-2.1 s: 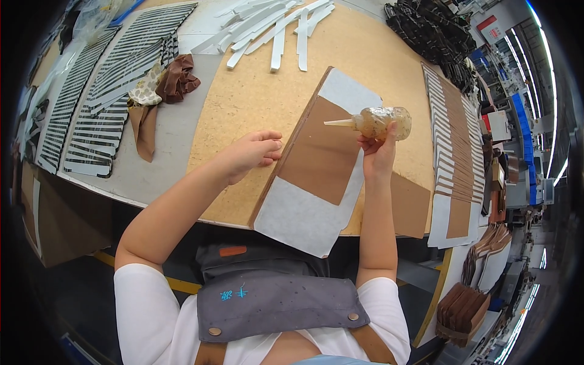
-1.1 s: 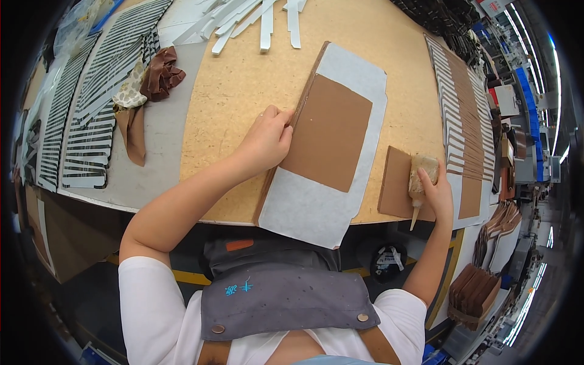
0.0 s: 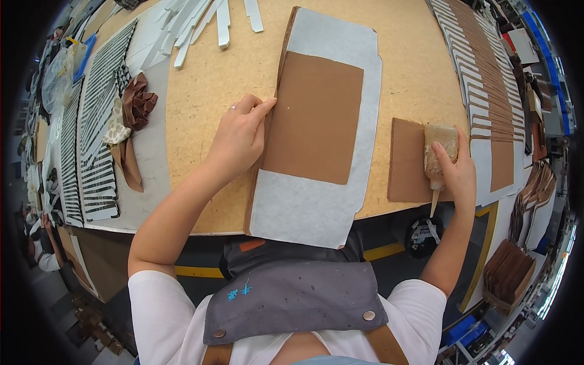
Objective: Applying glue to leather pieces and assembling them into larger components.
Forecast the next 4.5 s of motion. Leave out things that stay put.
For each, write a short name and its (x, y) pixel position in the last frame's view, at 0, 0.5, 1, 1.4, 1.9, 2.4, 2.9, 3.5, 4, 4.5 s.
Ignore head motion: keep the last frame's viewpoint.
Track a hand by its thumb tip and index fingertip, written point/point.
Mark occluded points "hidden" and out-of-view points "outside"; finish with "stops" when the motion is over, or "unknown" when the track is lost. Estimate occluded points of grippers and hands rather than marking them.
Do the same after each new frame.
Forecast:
translucent glue squeeze bottle: (440, 152) (440, 153) (443, 154) (455, 117) (341, 51) (323, 45) (326, 58) (321, 77) (316, 116) (445, 133)
white-backed leather panel with brown centre patch: (313, 125) (313, 123) (311, 125) (311, 125) (310, 123) (311, 124) (312, 125) (314, 129) (298, 127) (316, 125)
left hand: (258, 118)/(271, 103) (257, 117)/(271, 103) (252, 117)/(262, 105) (254, 125)/(263, 109) (257, 126)/(267, 109) (259, 132)/(266, 110) (259, 131)/(266, 110) (259, 126)/(267, 109) (257, 120)/(263, 109) (249, 121)/(254, 107)
right hand: (436, 145)/(456, 129) (437, 145)/(456, 129) (444, 144)/(456, 133) (478, 122)/(447, 104) (350, 50)/(349, 49) (329, 46)/(335, 46) (331, 59)/(337, 57) (327, 80)/(333, 74) (331, 115)/(326, 103) (475, 122)/(456, 109)

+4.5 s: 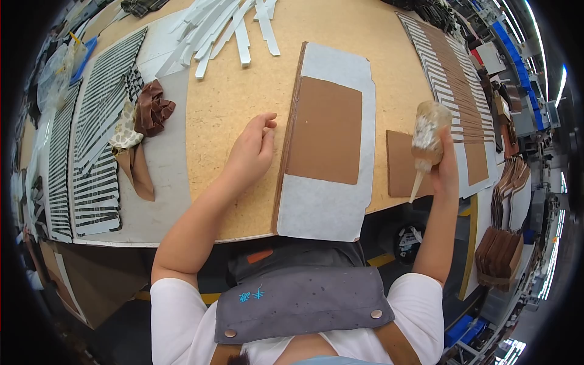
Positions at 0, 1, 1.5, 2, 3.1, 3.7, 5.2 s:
translucent glue squeeze bottle: (429, 137) (415, 170) stops
white-backed leather panel with brown centre patch: (326, 137) (326, 137) (325, 147) (326, 146) (326, 152) stops
left hand: (271, 132)/(273, 121) (279, 195)/(285, 186) (286, 148)/(281, 131) (285, 149)/(287, 132) (282, 146)/(286, 132) (281, 153)/(287, 139) (281, 158)/(286, 148)
right hand: (452, 125)/(435, 119) (349, 129)/(343, 116) (304, 112)/(287, 114) (308, 114)/(294, 116) stops

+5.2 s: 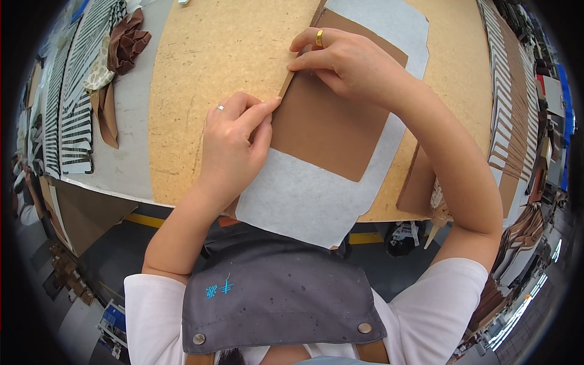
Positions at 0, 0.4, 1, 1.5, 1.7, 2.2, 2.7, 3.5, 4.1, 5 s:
white-backed leather panel with brown centre patch: (330, 122) (332, 122) (327, 121) (335, 101) (338, 96) (339, 95) (390, 137) (488, 194) (484, 187) (493, 195)
left hand: (266, 118)/(275, 105) (268, 123)/(277, 105) (257, 115)/(262, 104) (194, 124)/(193, 100) (198, 122)/(198, 95) (202, 115)/(204, 88) (197, 105)/(198, 80) (172, 99)/(180, 77) (166, 102)/(169, 79) (174, 102)/(178, 80)
right hand: (314, 65)/(299, 67) (314, 66)/(300, 68) (312, 61)/(290, 53) (391, 9)/outside (387, 10)/(404, 7) (412, 30)/(414, 46) (462, 24)/(452, 6) (507, 231)/(510, 227) (503, 218)/(506, 215) (489, 215)/(493, 213)

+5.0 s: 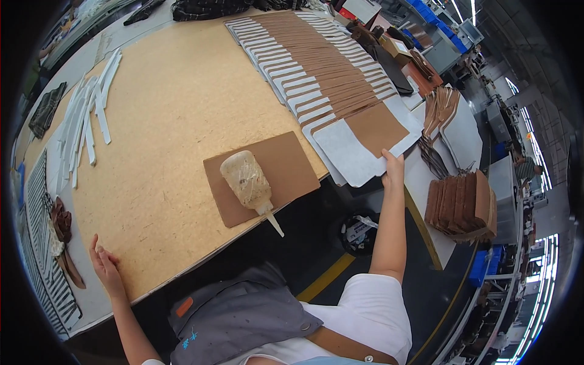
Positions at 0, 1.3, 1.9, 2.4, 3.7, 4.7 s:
stack of brown leather panels with plain white backing: (459, 130) (459, 130) (459, 130) (465, 136) (499, 122) (467, 141)
left hand: (99, 247)/(95, 235) (117, 254)/(129, 248) (176, 262)/(162, 243) (178, 260)/(164, 242) (178, 264)/(164, 246) (180, 259)/(164, 235)
right hand: (384, 148)/(390, 142) (405, 141)/(397, 148) (435, 135)/(451, 124) (455, 123)/(453, 126) (484, 106)/(484, 102) (445, 131)/(451, 122)

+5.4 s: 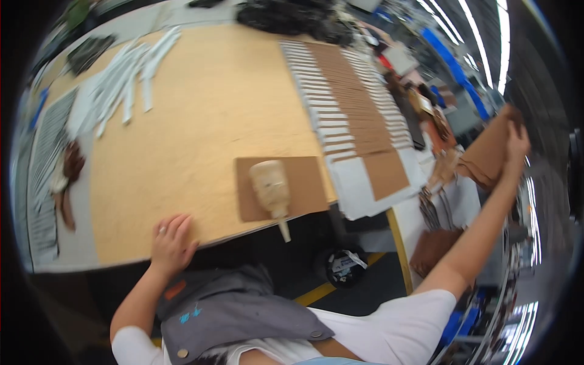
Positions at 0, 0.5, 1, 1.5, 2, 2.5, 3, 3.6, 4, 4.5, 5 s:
stack of brown leather panels with plain white backing: (490, 151) (241, 11) (106, 188) (127, 193) (121, 174) (115, 178) (119, 191) (120, 204) (113, 212) stops
bunch of white strips: (123, 78) (123, 78) (123, 78) (123, 78) (118, 81) (113, 85) (103, 84) stops
bundle of brown and leopard-print rags: (66, 178) (66, 178) (66, 178) (66, 178) (66, 178) (66, 178) (66, 178) (66, 178) (66, 178) (61, 177) (32, 171)
small fanned stack of plaid pieces with white strips: hidden (48, 169) (48, 169) (48, 169) (48, 169) (48, 169) (48, 169) (48, 169) (48, 169) (48, 169) (60, 178)
left hand: (194, 244)/(187, 219) (150, 253)/(143, 235) (81, 203)/(95, 192) (111, 182)/(110, 162) (106, 191)/(109, 175) (99, 189)/(102, 176) (101, 179)/(103, 166) (89, 211)/(86, 199) (88, 248)/(79, 233) (97, 262)/(88, 243) (105, 275)/(98, 252)
right hand: (510, 122)/(514, 122) outside (92, 236)/(85, 224) (168, 70)/(180, 65) unknown

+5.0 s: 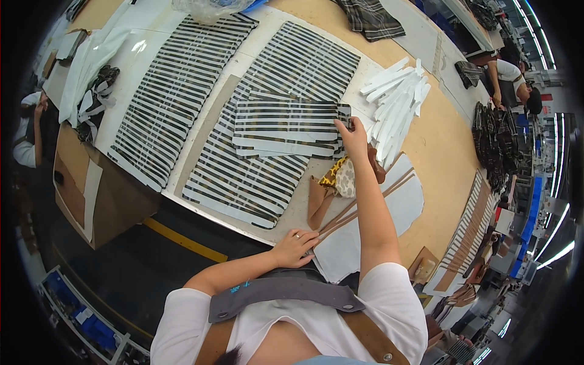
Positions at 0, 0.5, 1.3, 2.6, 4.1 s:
small fanned stack of plaid pieces with white strips: (290, 128) (288, 126) (224, 173) (235, 183) (252, 161)
left hand: (311, 258)/(318, 240) (290, 258)/(296, 250) (173, 189)/(179, 186) (208, 181)/(222, 156) (241, 132)/(252, 116)
right hand: (338, 121)/(350, 118) (328, 126)/(335, 123) (276, 184)/(287, 175) (268, 204)/(282, 201) (292, 166)/(304, 169)

